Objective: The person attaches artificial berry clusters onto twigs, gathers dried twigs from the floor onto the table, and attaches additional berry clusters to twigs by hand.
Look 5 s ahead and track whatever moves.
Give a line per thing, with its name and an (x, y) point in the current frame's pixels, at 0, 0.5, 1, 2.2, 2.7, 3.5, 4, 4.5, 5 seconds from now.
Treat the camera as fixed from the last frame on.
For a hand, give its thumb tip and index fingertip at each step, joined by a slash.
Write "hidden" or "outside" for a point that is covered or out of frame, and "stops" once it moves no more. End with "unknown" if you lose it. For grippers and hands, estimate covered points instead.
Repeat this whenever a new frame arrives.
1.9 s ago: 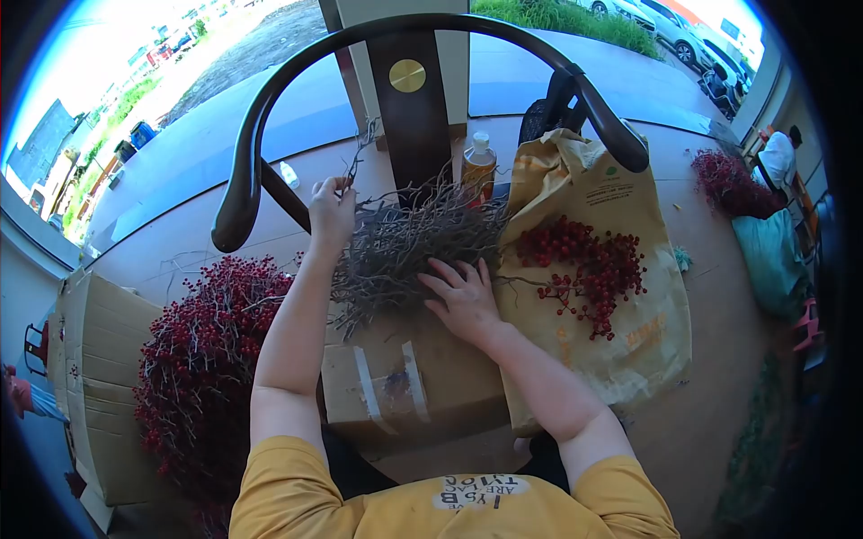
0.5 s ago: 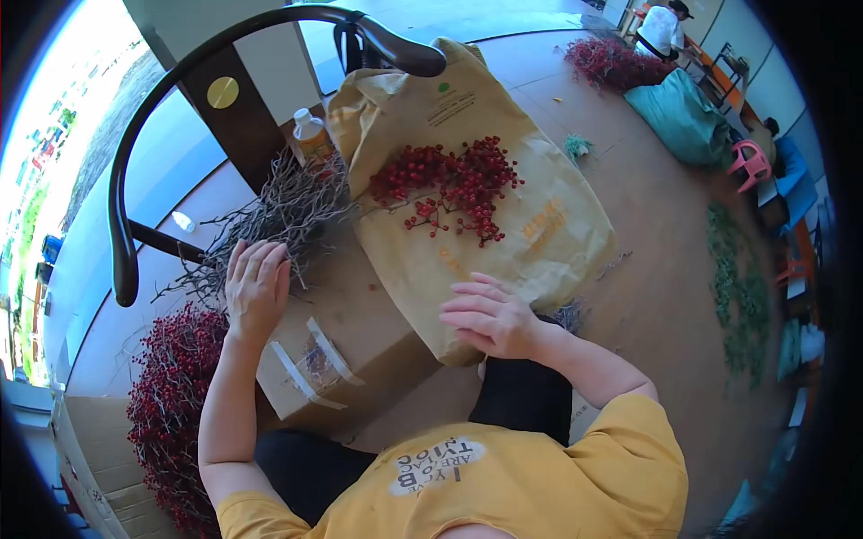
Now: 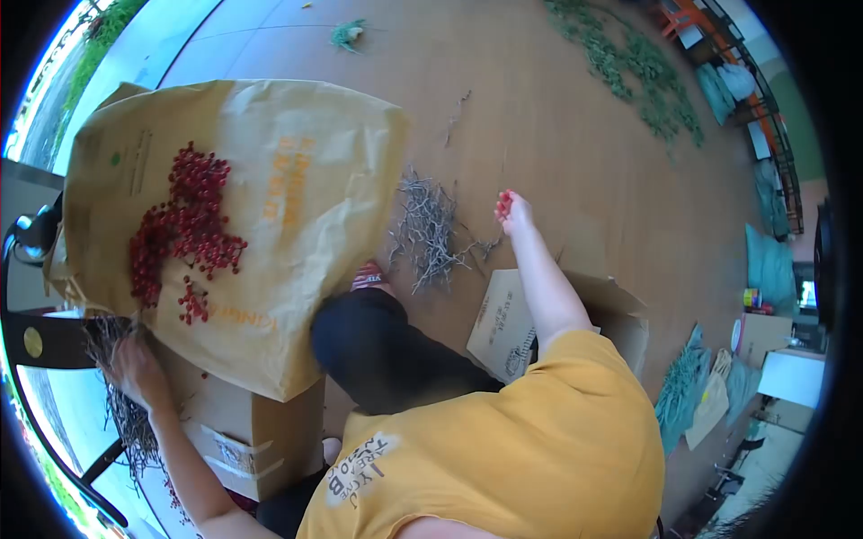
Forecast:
bundle of gray twigs: (429, 232) (429, 232) (425, 213) (448, 238) (529, 225) (269, 499) (81, 428) (122, 364) hidden
left hand: (138, 342)/(132, 335) (100, 340)/(94, 338) (100, 350)/(89, 347) (166, 367)/(149, 347) (379, 285)/(362, 222) (395, 424)/(231, 328) (109, 473)/(71, 454) (135, 412)/(97, 390) (160, 407)/(125, 397)
right hand: (508, 190)/(505, 189) (481, 219)/(507, 240) (417, 238)/(447, 222) (445, 254)/(460, 247) (510, 248)/(516, 230) (389, 379)/(322, 333) (222, 386)/(202, 371) (499, 208)/(498, 205) (495, 192)/(520, 209)

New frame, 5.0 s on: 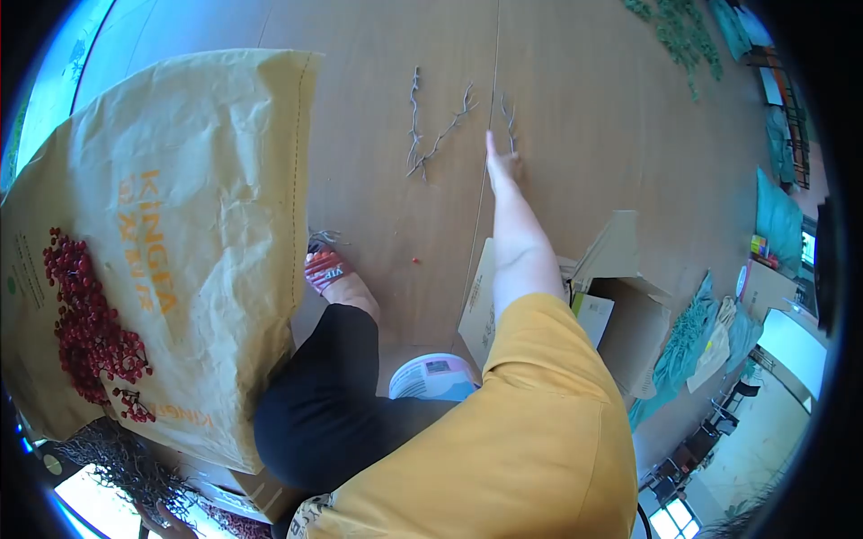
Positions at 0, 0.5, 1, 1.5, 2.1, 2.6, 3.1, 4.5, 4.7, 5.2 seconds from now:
small bunch of gray twigs: (438, 132) (373, 155) (329, 231) (526, 192) hidden (141, 533) hidden hidden hidden hidden
left hand: (159, 503)/(131, 504) (158, 508)/(136, 502) (189, 521)/(172, 514) outside outside outside outside outside outside outside/(267, 535)
right hand: (483, 136)/(518, 154) (380, 175)/(383, 155) (335, 246)/(344, 240) (490, 177)/(474, 184) unknown

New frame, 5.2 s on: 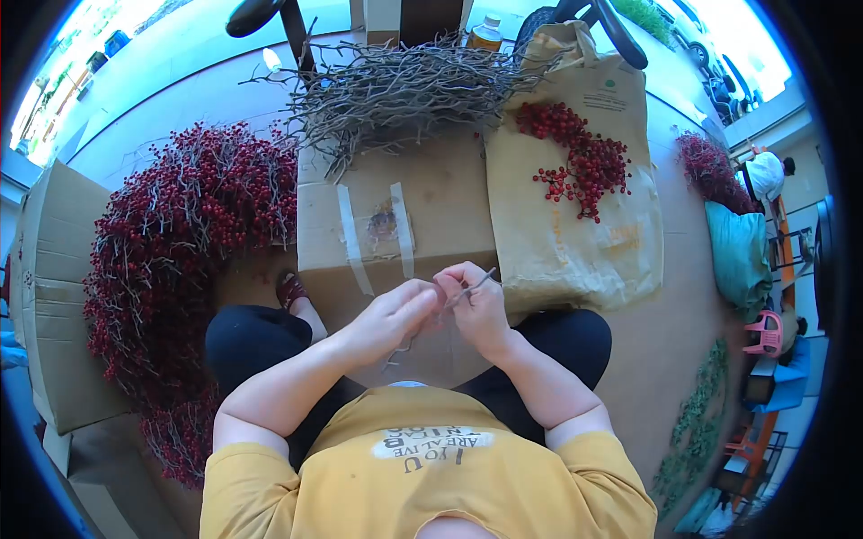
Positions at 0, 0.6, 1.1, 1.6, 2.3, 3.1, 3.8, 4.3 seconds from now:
forked gray twig: (438, 307) (395, 238) (360, 180) (345, 181) (356, 217) (363, 221) (394, 233) (407, 232)
red berry cluster: hidden hidden (515, 177) (466, 192) (457, 210) (462, 234) (449, 228) (456, 231)
left hand: (440, 307)/(440, 293) (409, 244)/(409, 243) (368, 191)/(368, 197) (353, 184)/(347, 187) (370, 224)/(365, 223) (388, 219)/(378, 223) (411, 240)/(412, 244) (423, 240)/(428, 246)
right hand: (444, 280)/(442, 281) (474, 225)/(473, 220) (557, 179)/(561, 175) (557, 144)/(555, 128) (461, 207)/(456, 199) (460, 225)/(457, 229) (445, 227)/(433, 235) (452, 231)/(438, 238)

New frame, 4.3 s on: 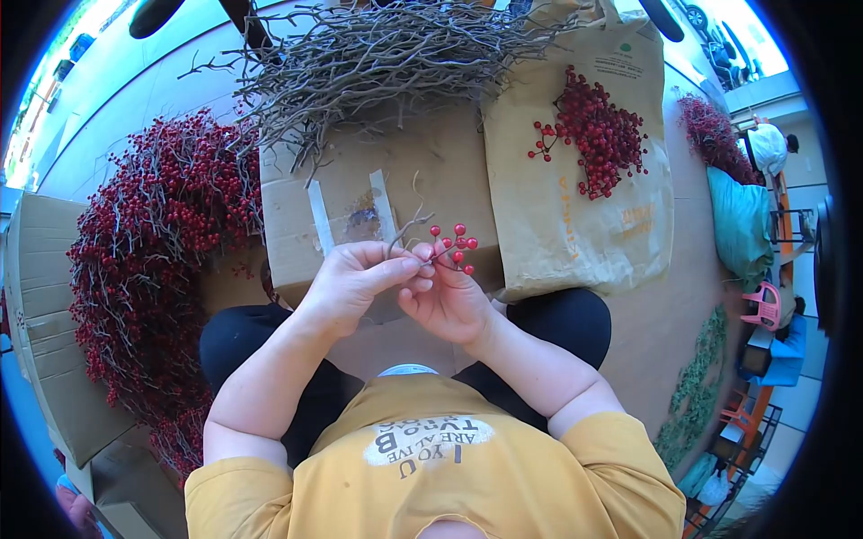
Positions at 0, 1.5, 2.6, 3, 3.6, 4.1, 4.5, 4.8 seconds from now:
forked gray twig: (391, 251) (376, 259) (390, 252) (440, 267) (419, 254) (353, 223) (362, 224) (366, 226)
red berry cluster: (453, 247) (450, 248) (460, 239) (475, 213) (422, 182) (392, 152) (408, 164) (403, 171)
red berry cluster: (543, 140) (543, 140) (543, 140) (543, 140) (543, 140) (539, 148) (467, 228) (487, 198)
left hand: (412, 261)/(418, 267) (406, 251)/(411, 257) (418, 257)/(423, 258) (431, 285)/(442, 282) (433, 282)/(431, 282) (351, 231)/(347, 226) (367, 226)/(361, 223) (370, 233)/(364, 229)
right hand: (448, 244)/(430, 255) (440, 240)/(427, 251) (450, 234)/(437, 251) (469, 215)/(456, 224) (443, 277)/(446, 278) (534, 155)/(543, 150) (482, 229)/(468, 233) (498, 212)/(491, 208)

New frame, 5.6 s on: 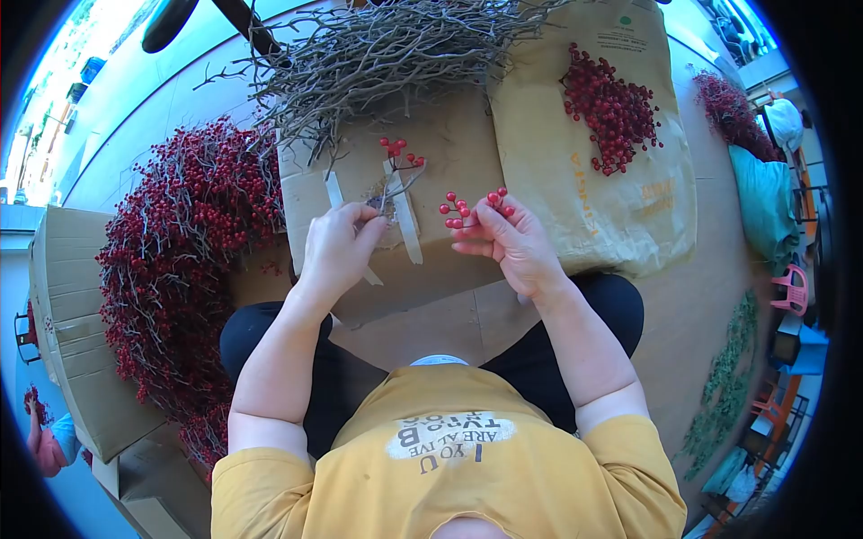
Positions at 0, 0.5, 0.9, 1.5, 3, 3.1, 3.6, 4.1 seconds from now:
forked gray twig: (376, 213) (421, 206) (436, 204) (443, 210) (401, 141) (385, 132) (383, 166) (397, 198)
red berry cluster: (401, 152) (426, 130) (421, 123) (426, 127) (503, 67) (505, 53) (480, 68) (507, 163)
red berry cluster: (475, 208) (489, 218) (500, 220) (495, 225) (418, 57) (401, 55) (428, 91) (447, 160)
red berry cluster: hidden hidden hidden hidden hidden hidden (555, 161) (531, 181)
left hand: (378, 222)/(373, 221) (420, 221)/(422, 219) (441, 219)/(443, 217) (448, 228)/(448, 226) (379, 197)/(380, 186) (360, 192)/(362, 179) (348, 207)/(346, 199) (373, 213)/(370, 210)
right hand: (483, 210)/(471, 208) (481, 220)/(466, 213) (478, 220)/(466, 214) (473, 228)/(466, 220) (606, 158)/(621, 148) (586, 167)/(596, 155) (544, 178)/(557, 148) (528, 176)/(518, 168)

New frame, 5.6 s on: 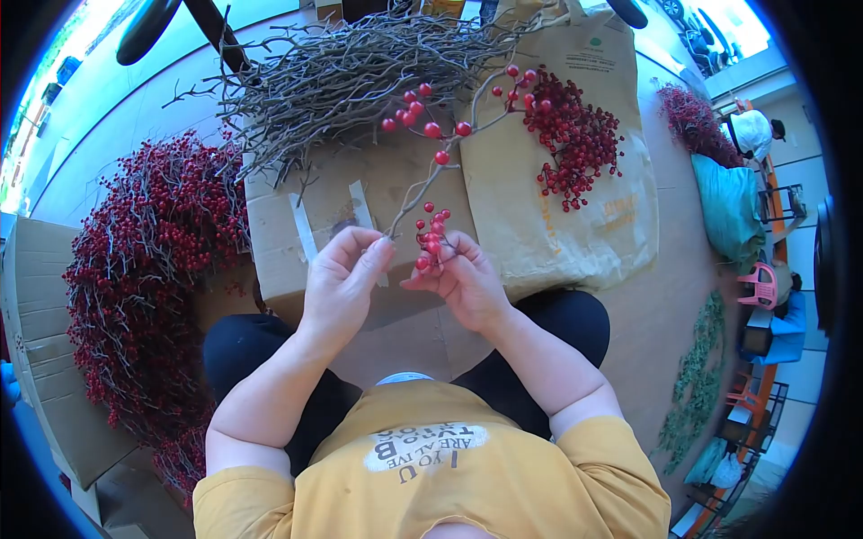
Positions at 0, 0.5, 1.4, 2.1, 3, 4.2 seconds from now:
forked gray twig: (402, 216) (401, 181) (439, 238) (441, 239) (445, 247) (347, 215)
red berry cluster: (520, 90) (500, 73) (531, 179) (529, 180) (535, 188) (420, 65)
red berry cluster: (422, 119) (417, 88) (489, 155) (493, 157) (486, 170) (427, 143)
red berry cluster: (434, 248) (493, 178) (464, 242) (469, 244) (470, 260) (355, 180)
red berry cluster: (431, 225) (426, 201) (426, 201) (426, 201) (426, 201) (433, 234)
left hand: (382, 244)/(386, 244) (386, 216)/(388, 214) (417, 251)/(418, 258) (418, 255)/(421, 260) (427, 264)/(430, 270) (332, 242)/(326, 235)
right hand: (438, 251)/(438, 247) (490, 196)/(497, 179) (453, 239)/(447, 249) (453, 244)/(450, 251) (444, 260)/(445, 265) (442, 223)/(427, 222)

